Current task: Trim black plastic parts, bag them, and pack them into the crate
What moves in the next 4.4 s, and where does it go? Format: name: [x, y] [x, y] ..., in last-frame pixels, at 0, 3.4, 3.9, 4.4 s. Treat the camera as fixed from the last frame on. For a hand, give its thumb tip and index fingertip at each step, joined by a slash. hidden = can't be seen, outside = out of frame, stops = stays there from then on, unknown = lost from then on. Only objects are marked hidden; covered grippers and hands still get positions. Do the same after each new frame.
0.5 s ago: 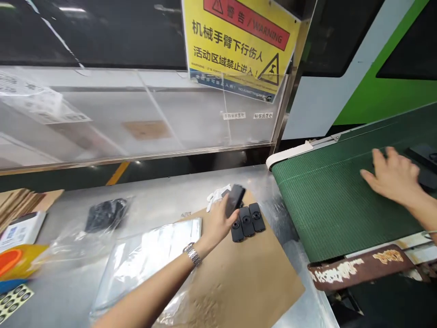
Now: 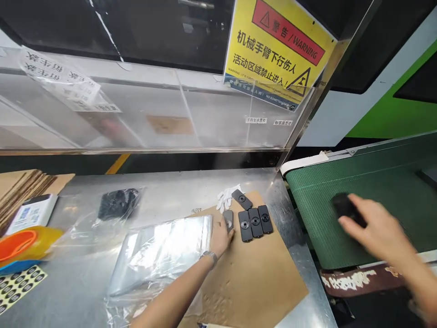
black plastic part: [348, 209] [279, 239] stops
left hand: [232, 227]/[225, 217] outside outside outside

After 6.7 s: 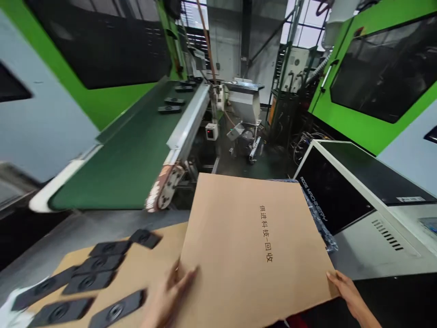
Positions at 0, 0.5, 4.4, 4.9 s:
printed cardboard sheet: [253, 248] [272, 220] [265, 206] [265, 206]
large clear plastic liner bag: [318, 219] [318, 219] [276, 191] [275, 186]
right hand: [326, 271]/[325, 276] [320, 234]/[323, 237] unknown

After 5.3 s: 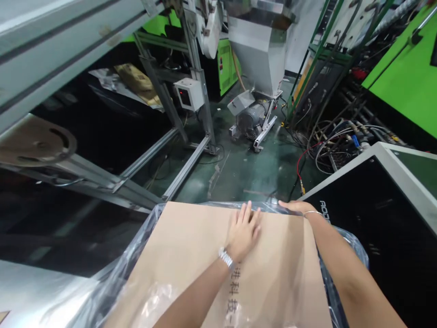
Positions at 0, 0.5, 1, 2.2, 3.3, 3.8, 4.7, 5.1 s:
large clear plastic liner bag: [232, 278] [219, 278] [225, 281] outside outside outside outside outside
left hand: [259, 231]/[260, 215] [254, 242]/[254, 227] [211, 208]/[211, 204] [80, 189]/[65, 208] outside outside outside outside
right hand: [285, 192]/[286, 188] [295, 202]/[298, 212] [261, 205]/[266, 212] [309, 196]/[308, 199] outside outside outside outside

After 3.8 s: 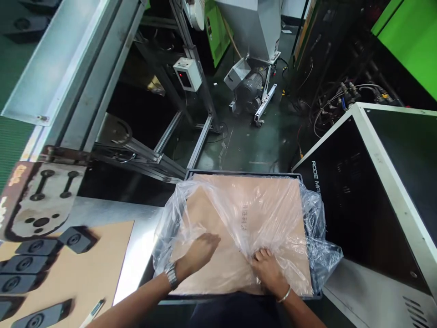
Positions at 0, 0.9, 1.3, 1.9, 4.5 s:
large clear plastic liner bag: [244, 235] [232, 237] [231, 235] [232, 236] [244, 237]
left hand: [224, 246]/[231, 235] [218, 277]/[234, 270] [218, 285]/[232, 271] [217, 278]/[232, 270] [159, 246]/[153, 242]
right hand: [254, 263]/[250, 260] [328, 236]/[325, 234] [326, 241]/[322, 239] [337, 255]/[339, 270] [241, 248]/[245, 241]

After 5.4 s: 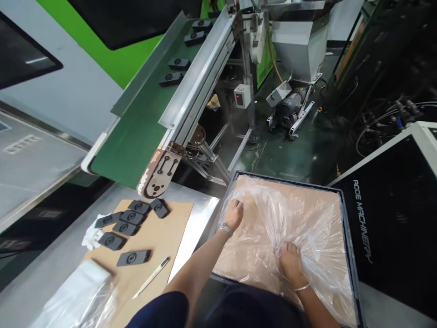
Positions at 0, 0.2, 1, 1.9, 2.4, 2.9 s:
left hand: [244, 208]/[242, 204] [253, 205]/[250, 201] [265, 250]/[262, 247] [239, 221]/[220, 213] [246, 197]/[244, 195] [251, 197]/[249, 194]
right hand: [283, 251]/[283, 247] [284, 253]/[282, 245] [282, 250]/[281, 247] [271, 260]/[261, 252] [270, 260]/[262, 252] [268, 261]/[266, 252]

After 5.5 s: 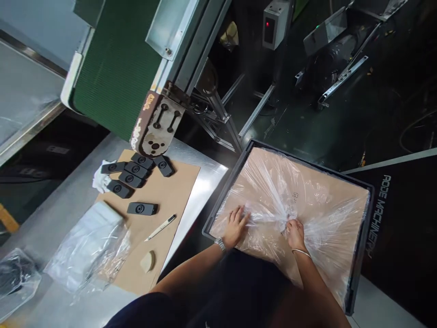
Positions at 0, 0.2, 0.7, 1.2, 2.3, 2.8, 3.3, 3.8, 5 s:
left hand: [248, 223]/[249, 214] [255, 223]/[255, 221] [270, 242]/[271, 242] [231, 234]/[229, 224] [287, 233]/[291, 225] [296, 230]/[296, 222] [298, 229]/[298, 214] [299, 225]/[296, 207] [307, 230]/[295, 230]

